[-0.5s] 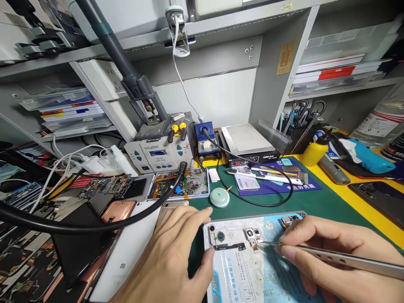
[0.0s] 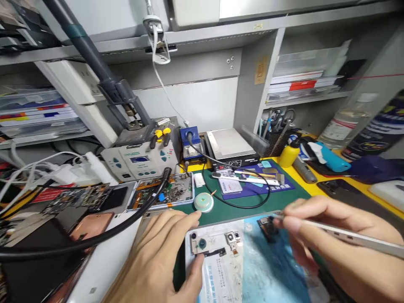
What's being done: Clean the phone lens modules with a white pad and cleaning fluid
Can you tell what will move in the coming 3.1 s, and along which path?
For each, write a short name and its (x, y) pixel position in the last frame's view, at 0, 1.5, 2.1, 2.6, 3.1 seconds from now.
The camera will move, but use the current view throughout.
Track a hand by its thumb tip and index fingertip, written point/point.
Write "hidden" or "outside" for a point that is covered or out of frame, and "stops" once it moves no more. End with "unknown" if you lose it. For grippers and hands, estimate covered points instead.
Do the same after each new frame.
metal tweezers: hidden outside outside outside (365, 229)
phone camera module with large round lens: (268, 227) (268, 227) (276, 241) (272, 240) (256, 221)
left hand: (194, 246)/(204, 218) (267, 244)/(285, 212) (263, 245)/(276, 212) (261, 240)/(274, 208) (244, 223)/(254, 187)

